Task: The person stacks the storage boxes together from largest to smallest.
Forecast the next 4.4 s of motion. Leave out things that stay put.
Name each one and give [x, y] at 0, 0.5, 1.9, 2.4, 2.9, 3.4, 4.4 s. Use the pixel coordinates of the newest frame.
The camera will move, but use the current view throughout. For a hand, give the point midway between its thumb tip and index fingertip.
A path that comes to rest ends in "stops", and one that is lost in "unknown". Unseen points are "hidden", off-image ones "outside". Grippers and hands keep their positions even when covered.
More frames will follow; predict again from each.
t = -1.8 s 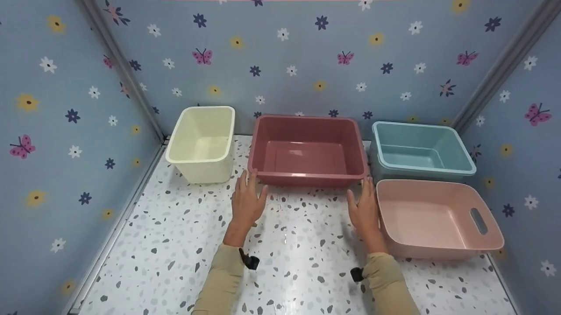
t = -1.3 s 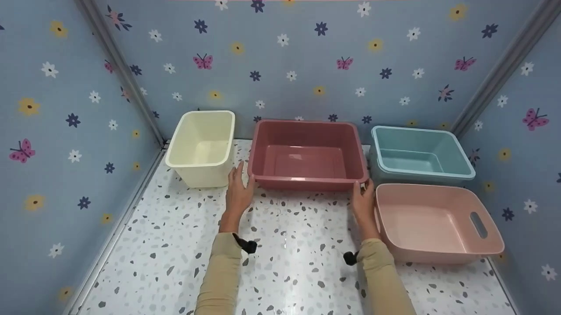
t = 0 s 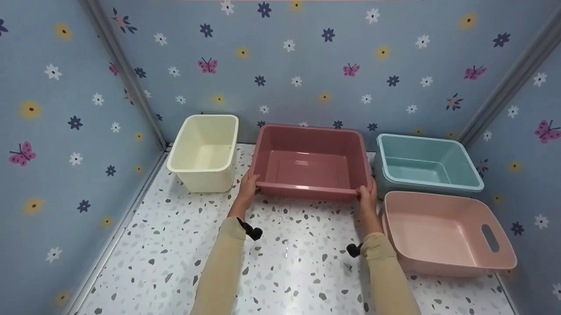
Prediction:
large dark red plastic tub: [310, 163] [310, 164] [307, 192] [307, 197] [307, 195] stops
left hand: [250, 165] [249, 168] [238, 199] [240, 206] [240, 202] [240, 199] [237, 196]
right hand: [358, 178] [359, 180] [367, 213] [364, 217] [363, 214] [361, 213] [361, 227]

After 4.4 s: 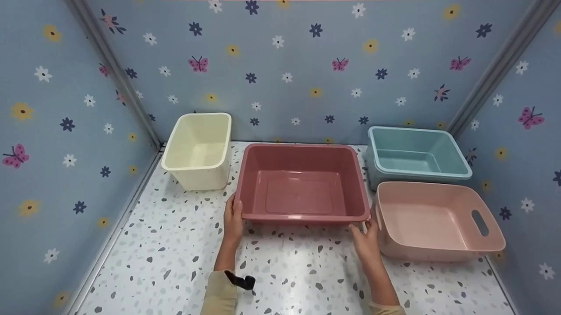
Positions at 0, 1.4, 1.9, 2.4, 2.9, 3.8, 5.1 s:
light pink basket with handles: [437, 220] [437, 220] [432, 220] [431, 221] [427, 222] stops
left hand: [232, 192] [231, 191] [231, 191] [231, 191] [231, 191] [232, 191] [309, 219]
right hand: [354, 217] [489, 212] [490, 221] [486, 221] [480, 219] [481, 223] [474, 217]

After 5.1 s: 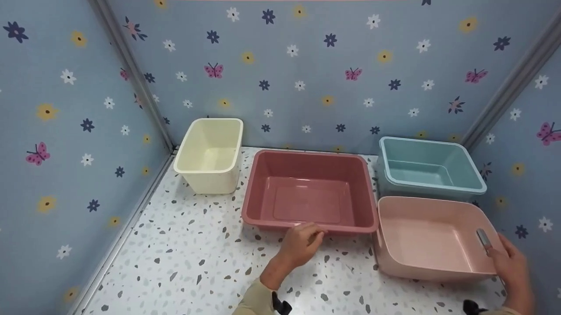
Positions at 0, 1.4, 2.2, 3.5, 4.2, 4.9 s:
light pink basket with handles: [437, 238] [438, 238] [442, 240] [447, 219] [389, 194] [348, 179]
left hand: [318, 228] [377, 232] [389, 239] [372, 211] [314, 183] [279, 166]
right hand: [489, 234] [485, 233] [492, 234] [519, 218] [451, 190] [406, 173]

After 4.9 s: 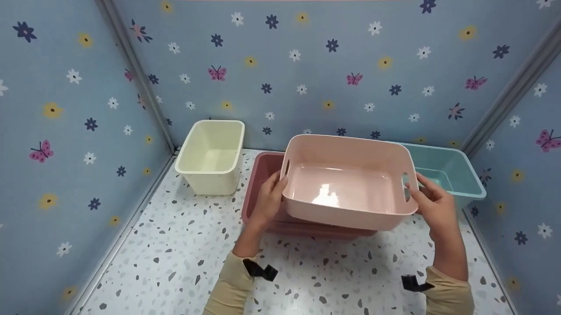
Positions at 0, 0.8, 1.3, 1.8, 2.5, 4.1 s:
light pink basket with handles: [348, 182] [321, 168] [315, 165] [312, 166] [308, 171] [310, 177]
left hand: [279, 168] [258, 155] [253, 154] [252, 156] [257, 151] [271, 150]
right hand: [406, 176] [377, 161] [369, 162] [364, 166] [353, 163] [349, 168]

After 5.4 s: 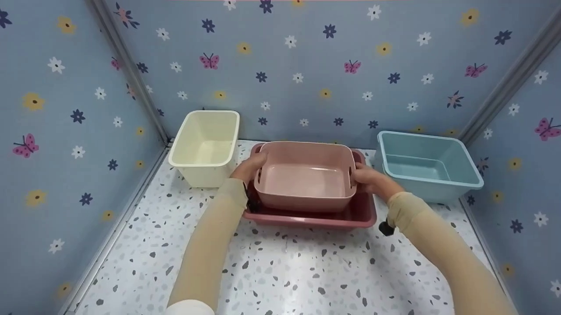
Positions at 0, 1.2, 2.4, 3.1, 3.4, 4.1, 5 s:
left hand: [260, 143] [257, 154] [261, 160] [264, 169] [263, 170] [258, 170] [254, 171]
right hand: [341, 171] [338, 178] [341, 173] [346, 183] [354, 187] [393, 172] [379, 169]

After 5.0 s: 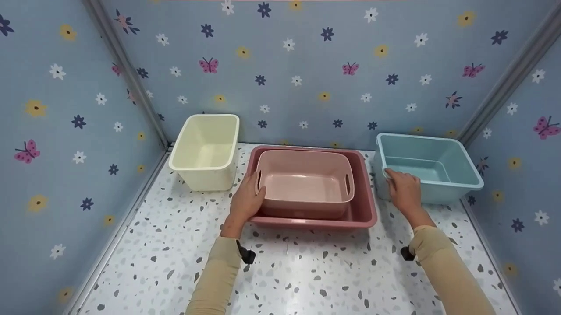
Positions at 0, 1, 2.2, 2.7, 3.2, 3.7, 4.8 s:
light blue plastic tub: [427, 168] [427, 181] [430, 198] [433, 204] [433, 209] [432, 213] [436, 223]
right hand: [379, 170] [377, 186] [378, 209] [380, 217] [378, 222] [378, 229] [380, 241]

